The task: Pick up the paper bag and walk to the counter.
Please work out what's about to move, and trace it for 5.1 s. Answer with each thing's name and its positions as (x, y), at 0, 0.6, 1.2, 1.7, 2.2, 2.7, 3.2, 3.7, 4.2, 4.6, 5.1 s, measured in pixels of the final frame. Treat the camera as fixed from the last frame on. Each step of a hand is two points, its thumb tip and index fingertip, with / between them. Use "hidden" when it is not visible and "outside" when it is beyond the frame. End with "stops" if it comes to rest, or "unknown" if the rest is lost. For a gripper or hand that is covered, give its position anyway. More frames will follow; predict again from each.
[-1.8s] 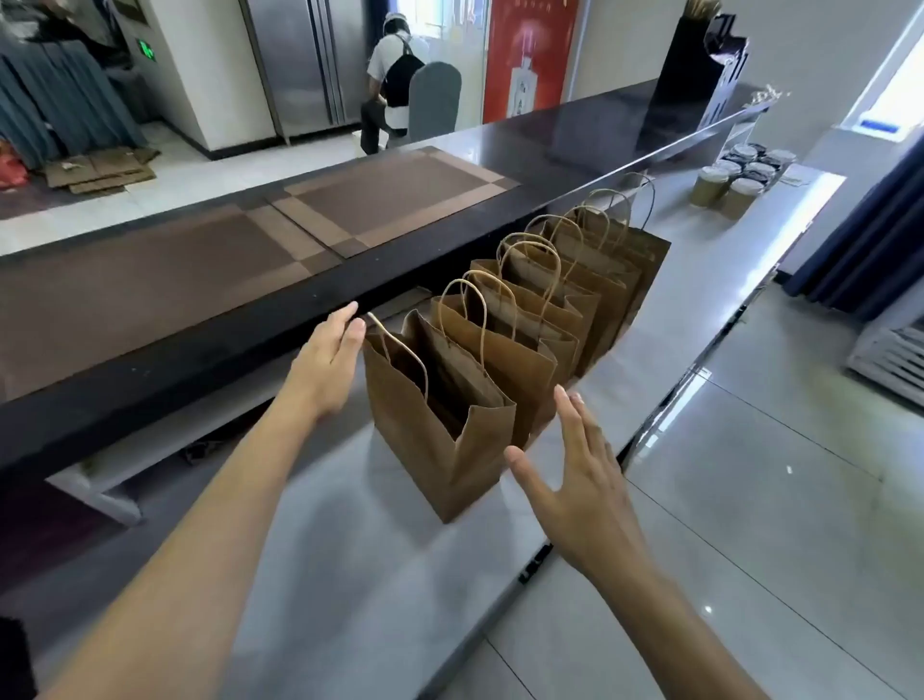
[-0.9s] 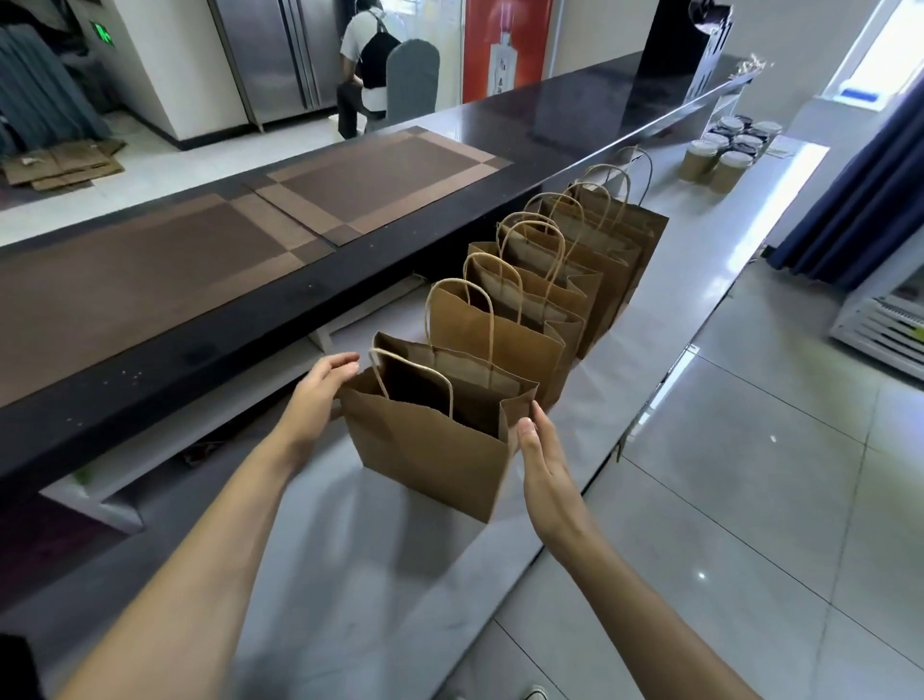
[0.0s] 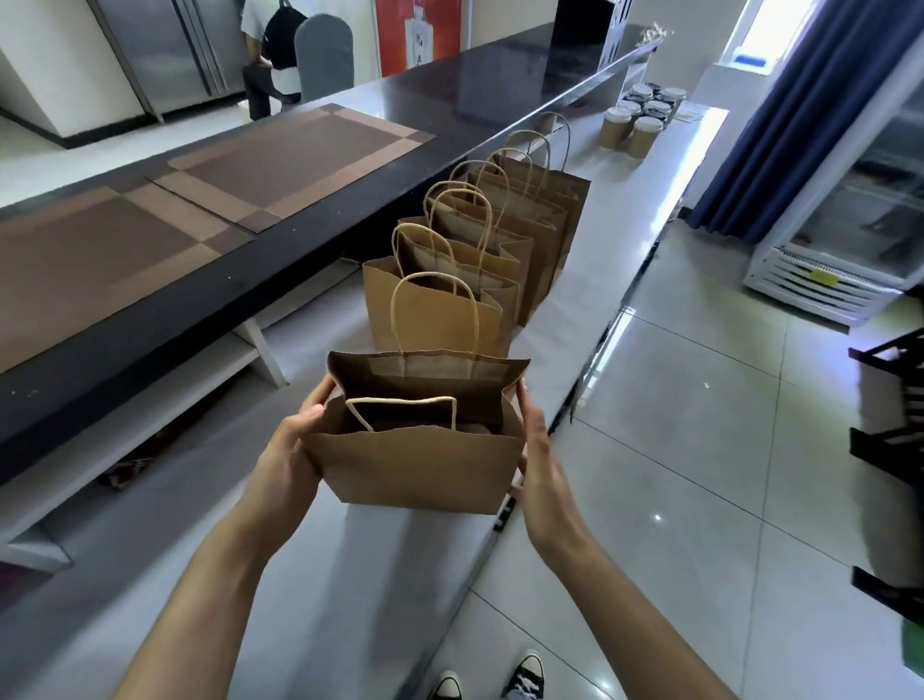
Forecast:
brown paper bag: (422, 437) (674, 457) (838, 447) (825, 331) (802, 273) (837, 237) (855, 206) (818, 166) (779, 135) (763, 123) (756, 112)
left hand: (323, 406)/(353, 368) (639, 429)/(607, 371) (798, 412)/(761, 368) (791, 288)/(777, 269) (772, 233)/(766, 224) (815, 204)/(797, 199) (838, 179)/(818, 174) (799, 139)/(781, 139) (764, 110)/(747, 111) (750, 104)/(731, 105) (744, 102)/(723, 101)
right hand: (536, 404)/(523, 371) (853, 470)/(814, 417) outside outside outside/(905, 250) outside/(916, 213) outside/(914, 188) (885, 144)/(869, 144) (835, 117)/(819, 119) (806, 104)/(789, 109) (780, 95)/(761, 97)

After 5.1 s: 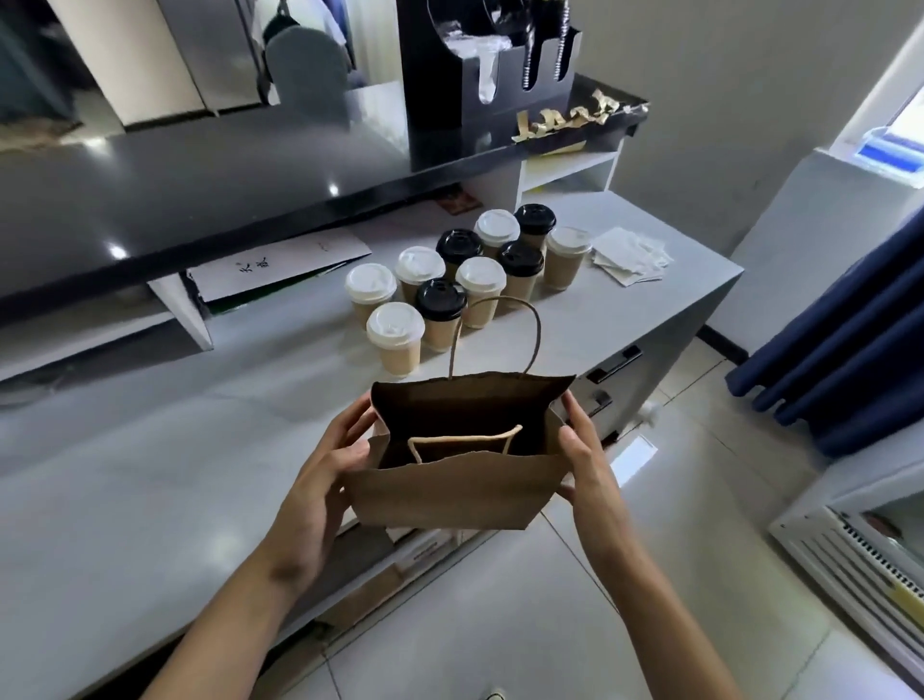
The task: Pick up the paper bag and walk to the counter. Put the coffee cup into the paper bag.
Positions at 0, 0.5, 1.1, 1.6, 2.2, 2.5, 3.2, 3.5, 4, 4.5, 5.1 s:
brown paper bag: (459, 455) (465, 414) (529, 313) (542, 291) (557, 273) (567, 271) (563, 270) (562, 269) (562, 266) (562, 263) (556, 271)
paper coffee cup with white lid: (566, 257) (566, 257) (566, 257) (566, 257) (566, 257) (566, 257) (562, 253) (566, 251) (593, 187) (591, 126) (537, 261)
left hand: (365, 443)/(379, 394) (386, 418)/(386, 373) (473, 313)/(464, 283) (496, 296)/(483, 269) (510, 276)/(480, 260) (514, 270)/(503, 253) (549, 285)/(514, 257) (555, 291)/(510, 252) (556, 291)/(507, 236) (559, 283)/(501, 232) (553, 301)/(497, 233)
right hand: (567, 419)/(566, 381) (556, 369)/(547, 338) (602, 270)/(592, 253) (609, 251)/(593, 230) (615, 241)/(593, 219) (618, 224)/(595, 212) (564, 252)/(576, 220) (565, 250)/(580, 223) (604, 176)/(616, 143) (648, 108)/(612, 77) (568, 267)/(525, 220)

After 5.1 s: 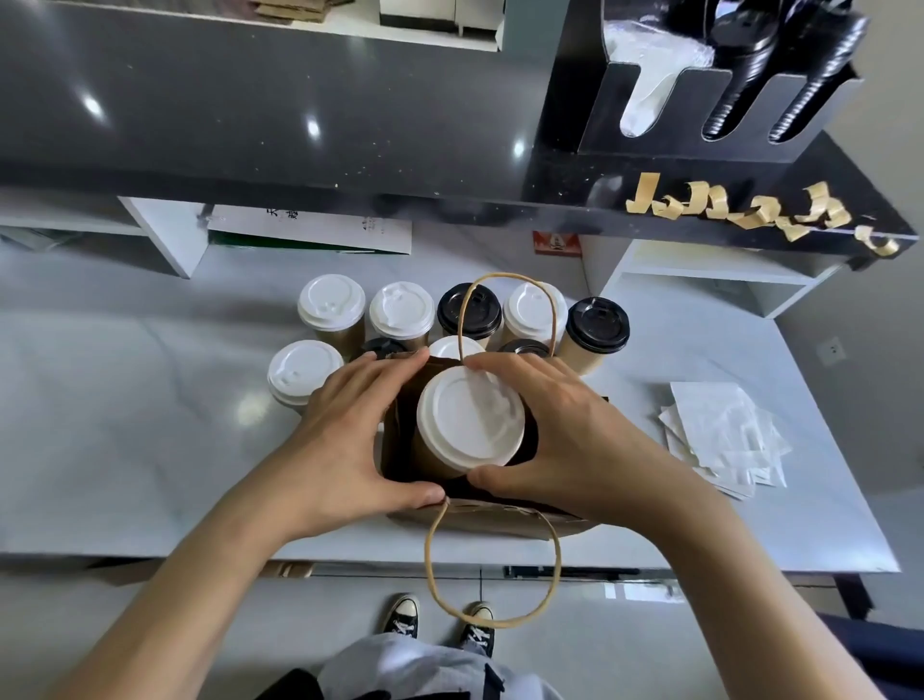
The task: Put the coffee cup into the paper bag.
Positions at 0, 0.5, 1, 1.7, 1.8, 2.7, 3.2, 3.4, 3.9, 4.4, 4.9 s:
brown paper bag: (488, 452) (483, 452) (484, 451) (485, 449) (486, 447) (489, 449) (501, 445) (499, 440) (504, 435) (505, 439) (507, 445)
paper coffee cup with white lid: (466, 423) (448, 443) (445, 442) (438, 454) (432, 460) (452, 449) stops
paper coffee cup with black lid: (592, 333) (592, 333) (592, 333) (592, 333) (592, 333) (592, 333) (592, 333) (592, 333) (592, 332) (596, 327) (649, 292)
left hand: (437, 501)/(429, 352) (437, 506)/(431, 352) (439, 503)/(431, 351) (440, 503)/(433, 354) (441, 506)/(434, 355) (445, 501)/(431, 356) (454, 496)/(445, 356) (456, 495)/(448, 358) (463, 497)/(448, 355) stops
right hand: (472, 476)/(465, 362) (450, 482)/(439, 396) (454, 471)/(431, 395) (443, 478)/(425, 416) (441, 475)/(423, 420) (476, 448)/(462, 397) (625, 340)/(614, 329) (637, 338)/(628, 328) (585, 341)/(619, 293) (583, 343)/(619, 299) (633, 320)/(686, 248)

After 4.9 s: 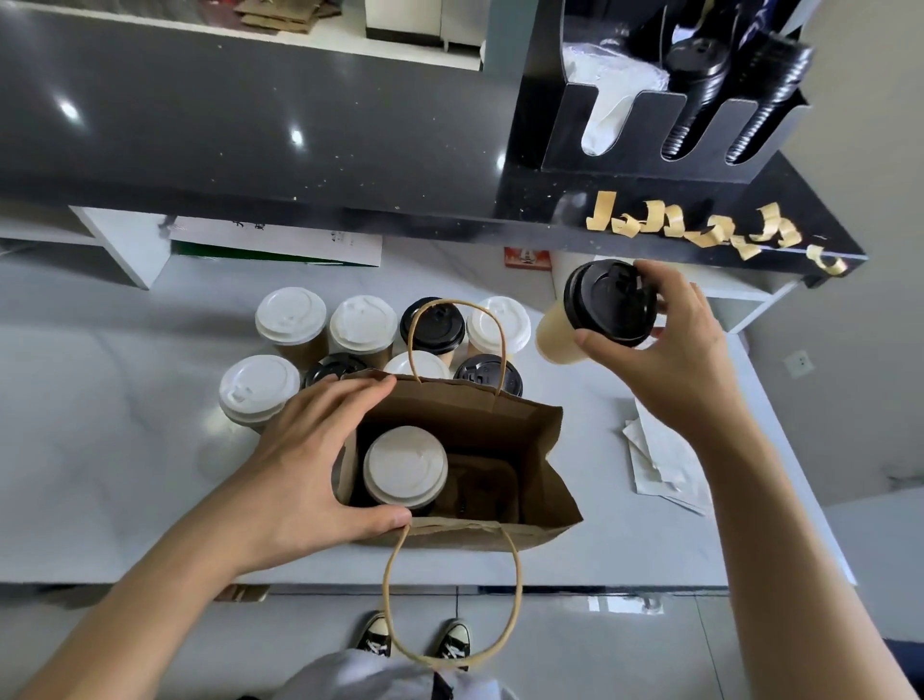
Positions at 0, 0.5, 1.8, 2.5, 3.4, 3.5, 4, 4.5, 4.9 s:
brown paper bag: (453, 465) (448, 473) (433, 479) (440, 470) (444, 462) (445, 460) (439, 462) (441, 471) (464, 475)
paper coffee cup with black lid: (598, 310) (560, 323) (471, 417) (507, 442) (501, 468) (502, 467) (495, 471) (561, 472) (561, 472)
left hand: (405, 525)/(396, 379) (402, 528)/(394, 380) (402, 526)/(390, 378) (403, 527)/(393, 379) (404, 524)/(398, 376) (402, 524)/(399, 377) (399, 529)/(396, 379) (405, 527)/(407, 384) (415, 524)/(430, 381)
right hand: (581, 338)/(633, 268) (559, 392)/(617, 265) (449, 465)/(484, 378) (510, 482)/(491, 393) (501, 473)/(477, 419) (502, 467)/(481, 416) (496, 450)/(476, 415) (514, 454)/(505, 413) (575, 459)/(572, 423)

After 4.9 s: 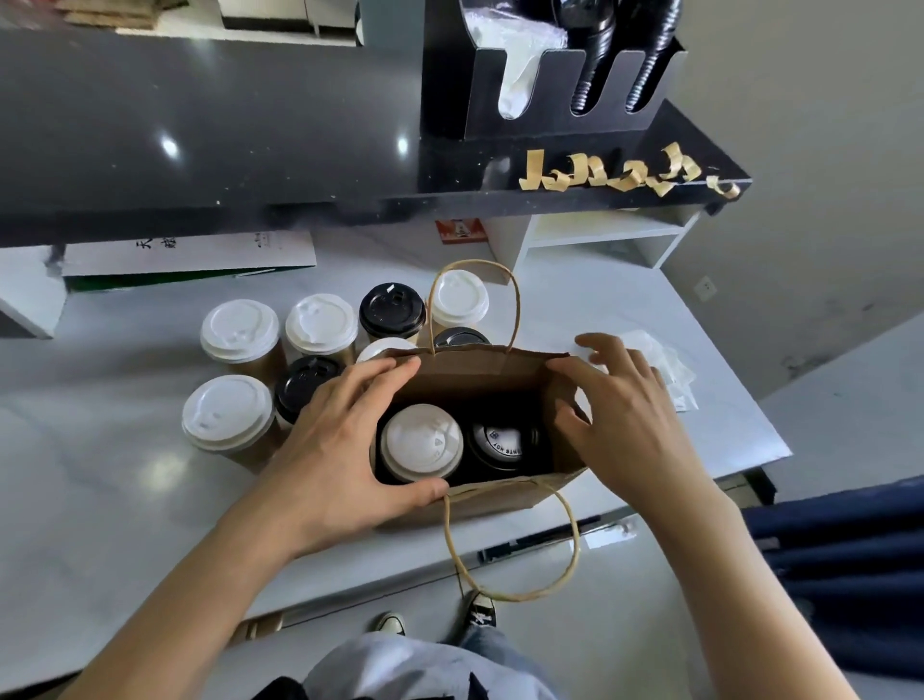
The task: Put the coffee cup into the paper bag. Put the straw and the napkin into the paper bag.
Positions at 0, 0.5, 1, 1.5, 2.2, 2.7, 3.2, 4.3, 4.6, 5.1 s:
brown paper bag: (478, 436) (549, 405) (628, 377) (649, 369) (662, 360) (662, 360) hidden hidden hidden hidden
left hand: (443, 493)/(419, 358) (525, 471)/(484, 345) (604, 442)/(548, 330) (610, 412)/(560, 319) (595, 244)/(590, 196) outside outside outside outside outside
right hand: (565, 402)/(555, 370) (620, 368)/(603, 337) (663, 346)/(641, 323) (666, 336)/(651, 310) (669, 203)/(655, 180) outside outside outside outside outside

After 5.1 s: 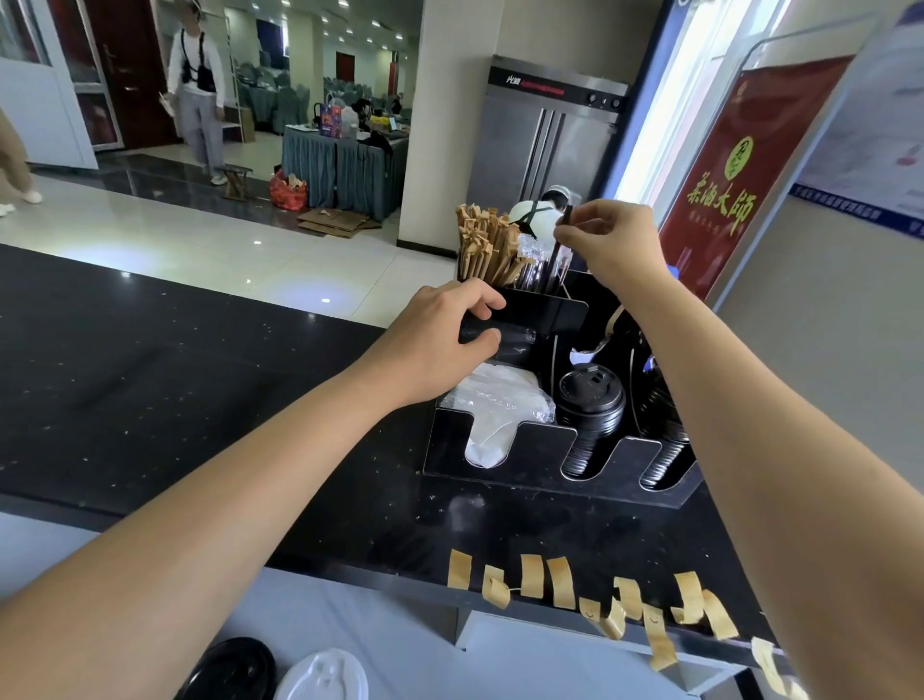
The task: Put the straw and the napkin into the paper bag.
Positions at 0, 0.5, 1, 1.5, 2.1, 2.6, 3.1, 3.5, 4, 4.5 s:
wrapped black straws: (556, 251) (543, 271) (554, 265) (557, 263) (555, 261) (547, 271) (564, 236) (580, 200) (556, 303) (517, 465)
left hand: (496, 330)/(503, 301) (483, 332)/(490, 306) (490, 335)/(499, 310) (491, 338)/(500, 313) (493, 343)/(501, 319) (494, 348)/(502, 324) (494, 343)/(502, 318) (498, 317)/(511, 295) (514, 378)/(511, 347) (481, 576)/(488, 543)
right hand: (558, 229)/(563, 227) (546, 276)/(551, 272) (565, 254)/(562, 249) (573, 248)/(565, 239) (572, 253)/(564, 239) (553, 268)/(562, 264) (578, 195)/(575, 188) (634, 115)/(628, 109) (600, 206)/(590, 192) (561, 349)/(559, 325)

